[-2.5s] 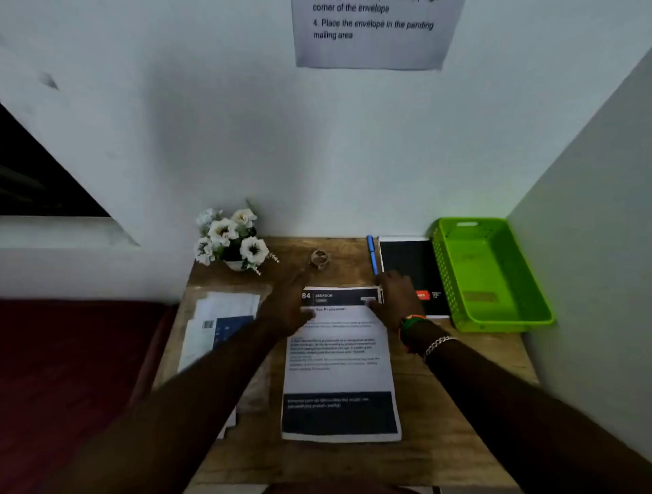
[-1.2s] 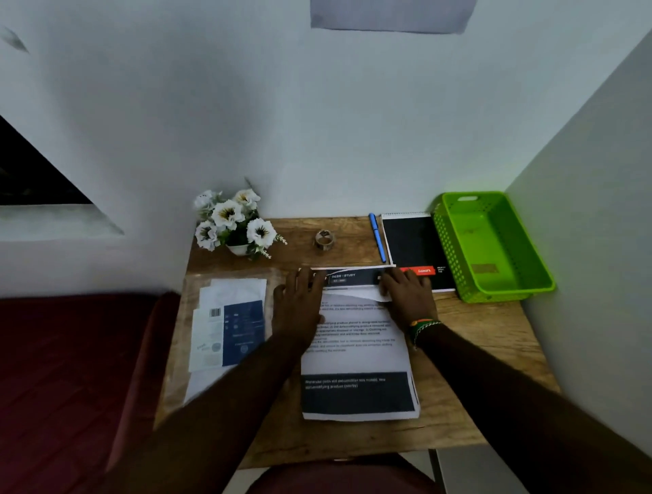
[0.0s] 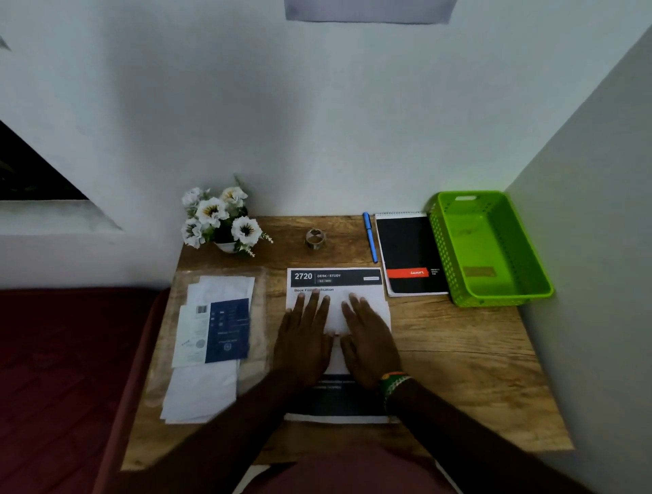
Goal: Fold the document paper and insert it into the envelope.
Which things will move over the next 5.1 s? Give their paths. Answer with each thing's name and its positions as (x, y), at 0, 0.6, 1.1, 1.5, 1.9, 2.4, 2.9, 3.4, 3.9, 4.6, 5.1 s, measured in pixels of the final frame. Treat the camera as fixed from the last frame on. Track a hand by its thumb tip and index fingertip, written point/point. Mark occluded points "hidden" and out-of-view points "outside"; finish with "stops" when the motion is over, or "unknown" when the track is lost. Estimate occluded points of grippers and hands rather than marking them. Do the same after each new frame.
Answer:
left hand: (337, 333)/(325, 294) (334, 333)/(319, 297) (324, 331)/(304, 296) (328, 332)/(315, 295) (326, 335)/(313, 289) (330, 296)/(333, 294) (303, 294)/(300, 297) (302, 297)/(300, 300) (299, 321)/(300, 317) (312, 352)/(313, 334) (330, 342)/(318, 309)
right hand: (341, 332)/(345, 299) (366, 328)/(382, 304) (355, 332)/(358, 303) (348, 321)/(356, 297) (349, 299)/(349, 301) (340, 297)/(340, 299) (343, 291)/(342, 297) (379, 295)/(377, 300) (388, 313)/(388, 311) (375, 346)/(378, 326) (343, 344)/(344, 315)

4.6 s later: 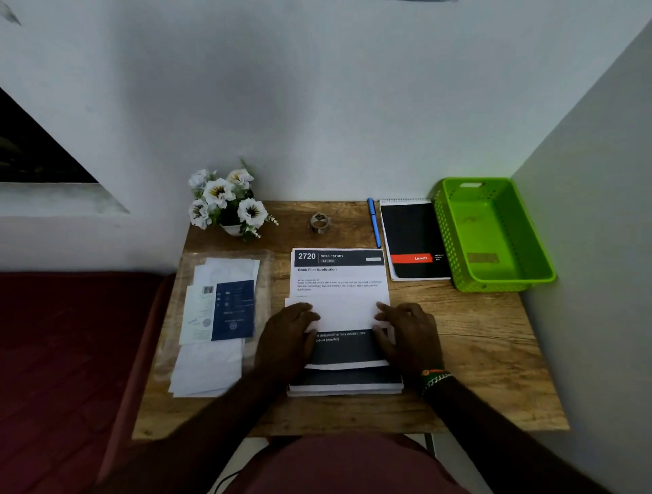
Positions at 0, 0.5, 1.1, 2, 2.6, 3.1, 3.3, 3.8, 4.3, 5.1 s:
printed document sheet: (343, 331) (339, 327) (342, 325) (337, 330) (340, 323) (339, 312) (343, 309) (344, 315) (340, 317) (346, 318)
left hand: (315, 333)/(316, 315) (333, 323)/(322, 291) (340, 328)/(331, 295) (319, 328)/(317, 297) (309, 286)/(307, 292) (311, 286)/(313, 292) (308, 289)/(315, 288) (309, 332)/(311, 320) (343, 333)/(331, 294) (343, 331)/(330, 294)
right hand: (377, 327)/(380, 308) (346, 324)/(347, 298) (348, 328)/(353, 298) (346, 300)/(345, 294) (356, 290)/(355, 293) (374, 285)/(375, 287) (381, 286)/(382, 287) (386, 332)/(384, 327) (348, 329)/(346, 311) (362, 328)/(360, 295)

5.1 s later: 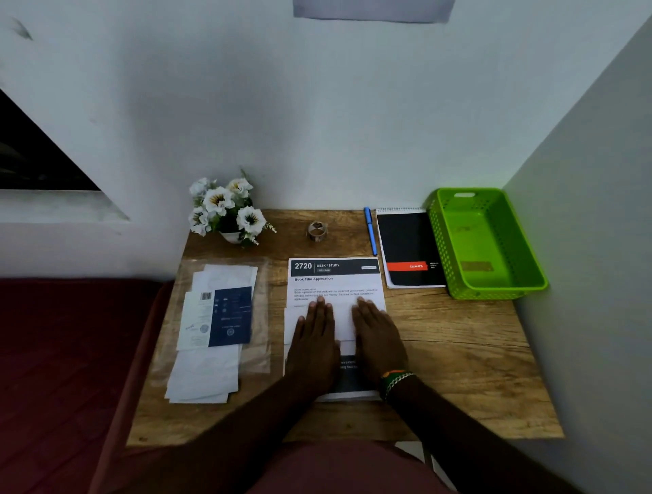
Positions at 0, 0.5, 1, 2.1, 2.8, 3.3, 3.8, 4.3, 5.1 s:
printed document sheet: (342, 324) (329, 323) (331, 323) (325, 313) (338, 315) (339, 312) (335, 315) (332, 325) (332, 325)
left hand: (339, 337)/(327, 301) (311, 333)/(291, 300) (323, 330)/(321, 305) (302, 294)/(304, 292) (301, 299)/(300, 297) (313, 332)/(311, 305) (314, 342)/(314, 316) (207, 406)/(191, 372) (190, 407)/(184, 373)
right hand: (357, 334)/(356, 302) (354, 335)/(353, 301) (345, 317)/(347, 301) (344, 291)/(345, 293) (384, 302)/(383, 300) (369, 318)/(368, 301) (366, 330)/(360, 313) (242, 372)/(237, 367) (219, 395)/(209, 373)

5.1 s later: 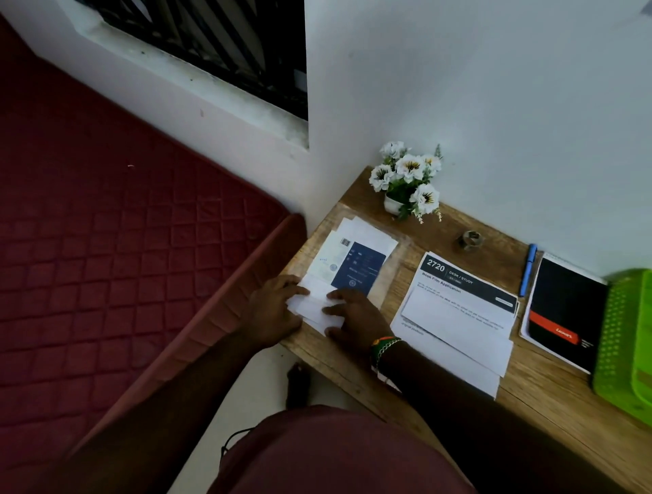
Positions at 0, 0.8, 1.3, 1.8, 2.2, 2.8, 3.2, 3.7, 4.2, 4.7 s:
printed document sheet: (456, 329) (456, 329) (456, 329) (456, 329) (456, 329) hidden hidden hidden (484, 342) (482, 329)
white envelope: (334, 283) (332, 279) (322, 287) (349, 255) (429, 275) (431, 299) (438, 300) (435, 302) (414, 294) (407, 284)
left hand: (299, 321)/(306, 293) (314, 309)/(306, 281) (343, 319)/(297, 254) (404, 292)/(397, 196) (450, 322)/(488, 244) (450, 342)/(485, 271) (441, 340)/(479, 270) (443, 340)/(479, 267) (419, 325)/(439, 266) (413, 314)/(422, 256)
right hand: (326, 328)/(324, 305) (320, 304)/(325, 302) (316, 285)/(315, 293) (395, 258)/(407, 236) (497, 291)/(504, 272) (501, 308)/(491, 307) (494, 313)/(497, 318) (484, 310)/(485, 310) (490, 341)/(514, 328) (518, 343)/(525, 343)

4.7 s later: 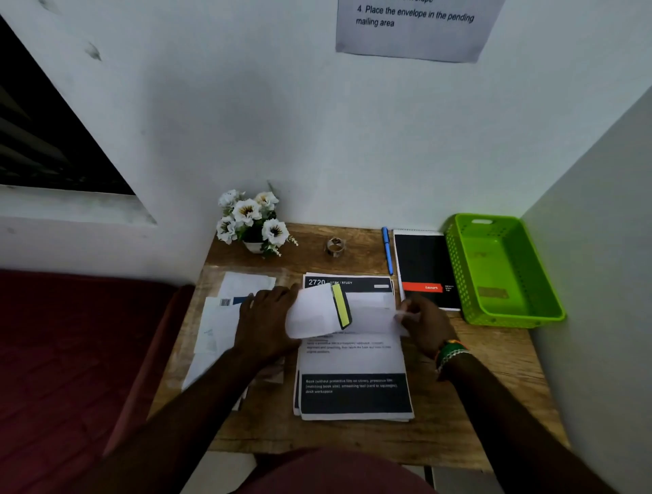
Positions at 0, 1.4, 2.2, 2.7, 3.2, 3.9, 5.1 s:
printed document sheet: (369, 321) (381, 314) (372, 311) hidden hidden hidden hidden
white envelope: (290, 316) (293, 320) (302, 320) (306, 319) (322, 306) (356, 280) (348, 299)
left hand: (308, 340)/(294, 283) (318, 346)/(308, 280) (335, 345)/(318, 279) (343, 344)/(326, 276) (364, 332)/(342, 257) (377, 239)/(364, 239) (293, 287)/(299, 278)
right hand: (399, 317)/(402, 315) (397, 297)/(395, 282) (376, 313)/(377, 294) (364, 303)/(353, 304) (384, 297)/(397, 286) (382, 256)/(382, 251) (413, 306)/(418, 302)

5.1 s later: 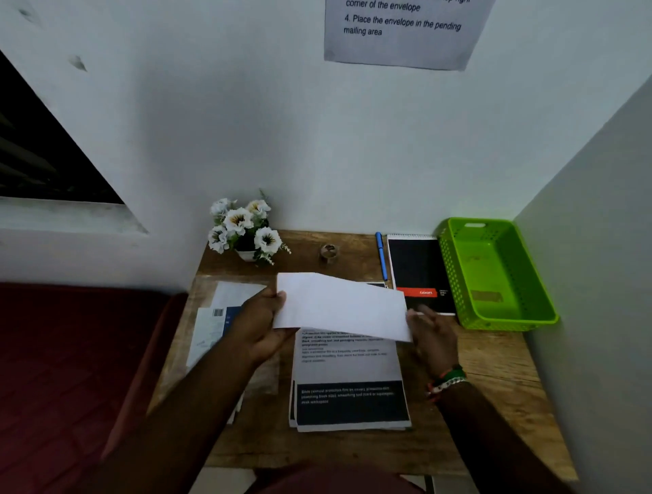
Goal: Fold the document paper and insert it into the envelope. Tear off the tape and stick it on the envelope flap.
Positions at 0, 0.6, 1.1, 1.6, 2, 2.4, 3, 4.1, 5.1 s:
white envelope: (342, 307) (324, 319) (334, 320) (332, 321) (323, 320) stops
small tape roll: (329, 253) (329, 253) (334, 250) (329, 256) (341, 293) (335, 309) (333, 316) (329, 244) (326, 244)
small piece of tape: hidden hidden hidden hidden hidden hidden hidden (396, 323) (362, 323)
left hand: (286, 296)/(292, 287) (268, 309)/(265, 298) (348, 263)/(331, 232) (340, 267)/(336, 250) (354, 306)/(349, 277) (350, 322)/(339, 289) (349, 320)/(326, 287) (324, 256)/(331, 248) (363, 320)/(365, 319)
right hand: (408, 312)/(412, 308) (379, 323)/(380, 319) (381, 324)/(381, 322) (380, 322)/(382, 320) (360, 288)/(359, 269) (352, 299)/(348, 293) (348, 304)/(344, 305) (406, 323)/(402, 322) (369, 340)/(367, 324)

